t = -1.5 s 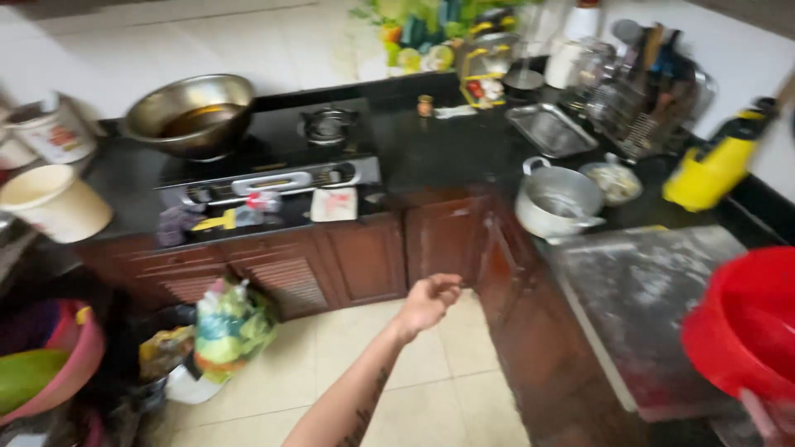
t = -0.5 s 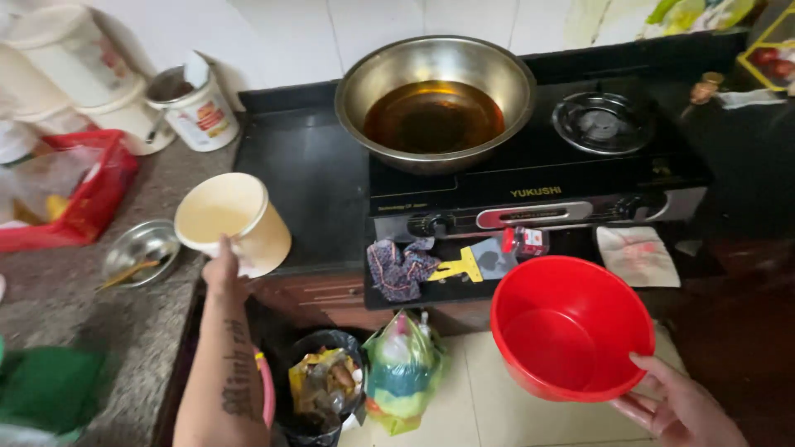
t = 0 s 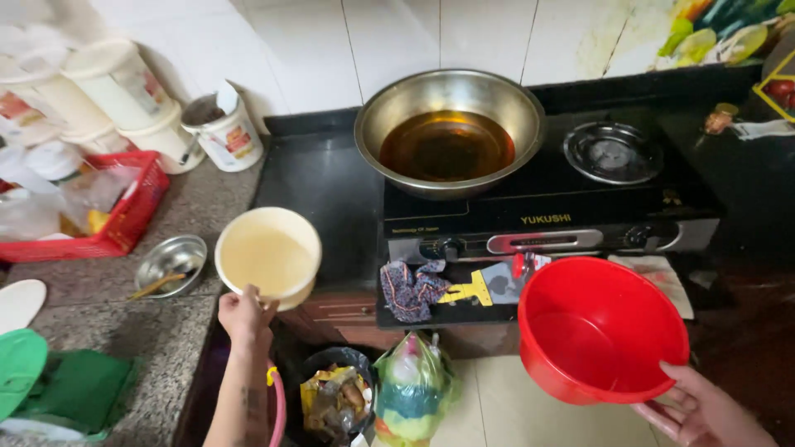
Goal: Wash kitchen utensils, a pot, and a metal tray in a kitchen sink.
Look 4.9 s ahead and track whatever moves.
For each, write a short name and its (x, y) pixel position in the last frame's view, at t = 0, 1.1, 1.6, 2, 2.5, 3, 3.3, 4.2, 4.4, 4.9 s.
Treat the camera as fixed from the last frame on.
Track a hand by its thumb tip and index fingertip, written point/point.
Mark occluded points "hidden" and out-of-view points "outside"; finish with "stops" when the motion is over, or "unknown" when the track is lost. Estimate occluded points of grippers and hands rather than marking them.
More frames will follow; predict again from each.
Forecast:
red plastic basin: (602, 330) outside outside outside outside outside outside hidden hidden hidden
cream plastic bucket: (268, 258) outside outside outside outside outside outside hidden hidden hidden
left hand: (248, 287)/(243, 293) outside outside outside outside outside outside unknown
right hand: (667, 368)/(654, 364) outside outside outside outside outside outside unknown

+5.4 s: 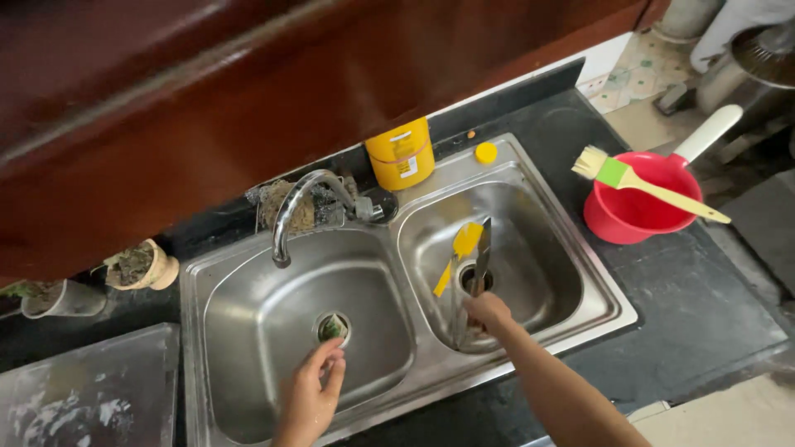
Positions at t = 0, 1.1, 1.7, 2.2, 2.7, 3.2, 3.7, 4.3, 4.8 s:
wooden-handled knife: (479, 276) (295, 327) (316, 309) (282, 322) (292, 280) (306, 313) (303, 307) (272, 327) (256, 335)
left hand: (343, 367)/(342, 344) (307, 308)/(297, 319) (301, 280)/(301, 283) (261, 292)/(260, 295) (268, 311)/(266, 286) (329, 294)/(307, 268) (302, 278)/(296, 281) (282, 301)/(276, 298) (262, 336)/(253, 325)
right hand: (471, 305)/(475, 317) (381, 207)/(382, 215) (381, 211)/(386, 211) (366, 253)/(366, 254) (300, 286)/(306, 270) (317, 282)/(321, 276) (378, 226)/(382, 218) (391, 205)/(390, 200) (305, 319)/(297, 300)

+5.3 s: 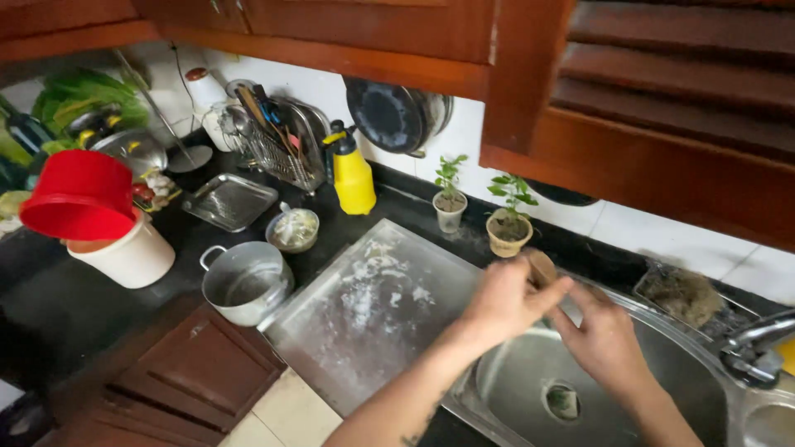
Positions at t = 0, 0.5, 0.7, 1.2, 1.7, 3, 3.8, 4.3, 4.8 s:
wooden-handled knife: (542, 279) (370, 250) (285, 174) (166, 73) (200, 67) hidden hidden hidden hidden
metal tongs: hidden hidden hidden hidden hidden hidden outside outside (743, 409)
left hand: (566, 287)/(547, 285) (384, 252)/(381, 250) (284, 172)/(278, 167) (176, 69)/(167, 68) (209, 63)/(206, 69) (564, 364)/(571, 344) (667, 444)/(677, 423) outside/(696, 418) (686, 383)/(669, 365)
right hand: (555, 314)/(562, 295) (459, 285)/(458, 272) (420, 265)/(419, 253) (321, 202)/(324, 193) (332, 204)/(335, 199) (565, 310)/(554, 321) outside outside (754, 419)/(732, 436)

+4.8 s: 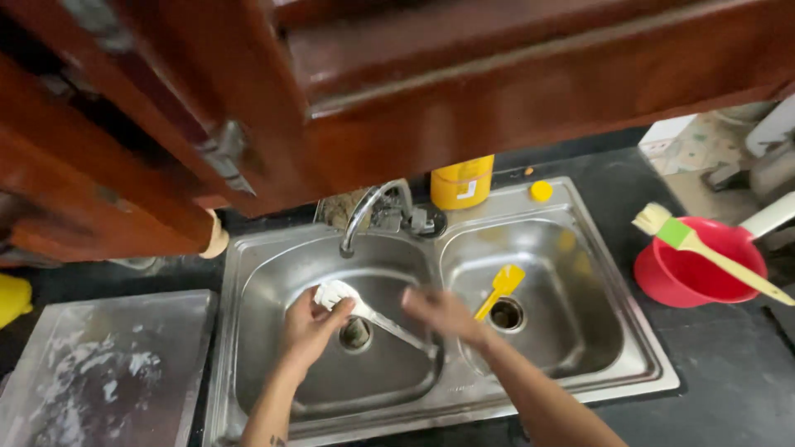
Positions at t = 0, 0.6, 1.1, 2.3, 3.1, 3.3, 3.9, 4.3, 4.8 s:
metal tongs: (373, 315) (365, 315) (345, 296) (349, 309) (319, 303) (296, 332) (339, 322) (159, 373) outside
left hand: (350, 309)/(342, 296) (369, 284)/(357, 282) (347, 295)/(340, 287) (368, 278)/(358, 274) (297, 300)/(301, 311) (266, 328)/(271, 326) (297, 391)/(298, 376) (215, 379)/(196, 321) outside
right hand: (412, 295)/(414, 313) (428, 230)/(425, 221) (339, 311)/(343, 287) (437, 223)/(436, 218) (404, 258)/(401, 261) (339, 308)/(348, 288) (384, 318)/(399, 312) (252, 334)/(284, 318) outside

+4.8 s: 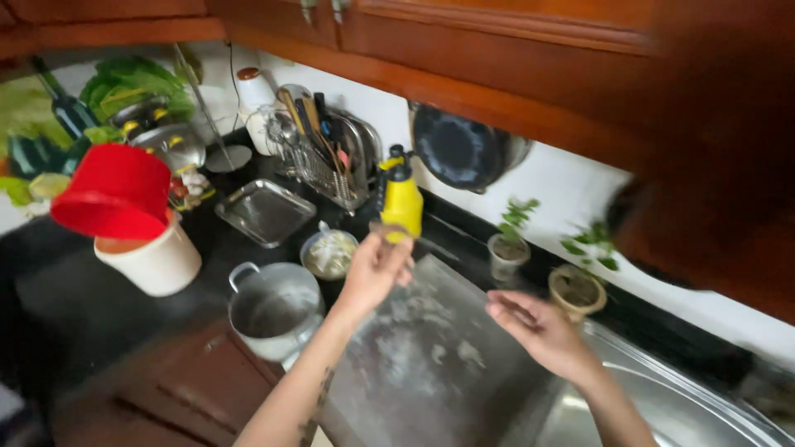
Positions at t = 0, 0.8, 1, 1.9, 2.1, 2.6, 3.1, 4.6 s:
metal tongs: (412, 242) (255, 99) (263, 97) (271, 124) (270, 120) hidden hidden hidden
left hand: (412, 253)/(412, 242) (272, 106)/(267, 108) (281, 101)/(274, 109) (292, 155)/(268, 133) (312, 171)/(292, 149) (550, 352)/(567, 328) outside outside
right hand: (495, 323)/(497, 302) (390, 256)/(398, 245) (405, 267)/(412, 257) (381, 265)/(387, 259) (376, 262)/(384, 253) (543, 306)/(556, 300) outside outside

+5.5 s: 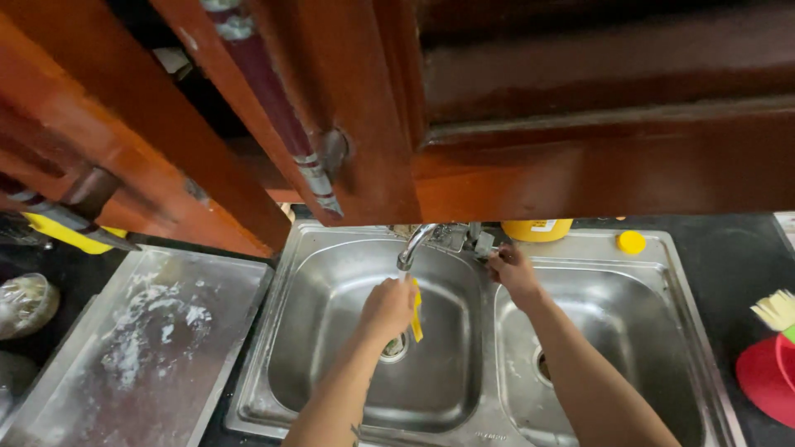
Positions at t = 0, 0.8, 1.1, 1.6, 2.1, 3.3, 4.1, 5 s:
yellow spatula: (415, 310) hidden hidden (415, 283) (378, 312) (47, 264) outside outside
chrome faucet handle: (483, 245) (484, 242) (484, 242) (483, 239) (484, 241) hidden hidden (358, 243)
left hand: (414, 294)/(410, 302) (370, 311)/(360, 260) (411, 291)/(412, 287) (406, 292)/(404, 293) (370, 298)/(366, 293) outside outside (156, 318)/(160, 313)
right hand: (491, 254)/(494, 255) (378, 290)/(379, 294) (436, 282)/(434, 273) (494, 250)/(495, 238) (492, 246)/(492, 254) (154, 306)/(165, 311) (148, 286)/(151, 293) (171, 299)/(177, 279)

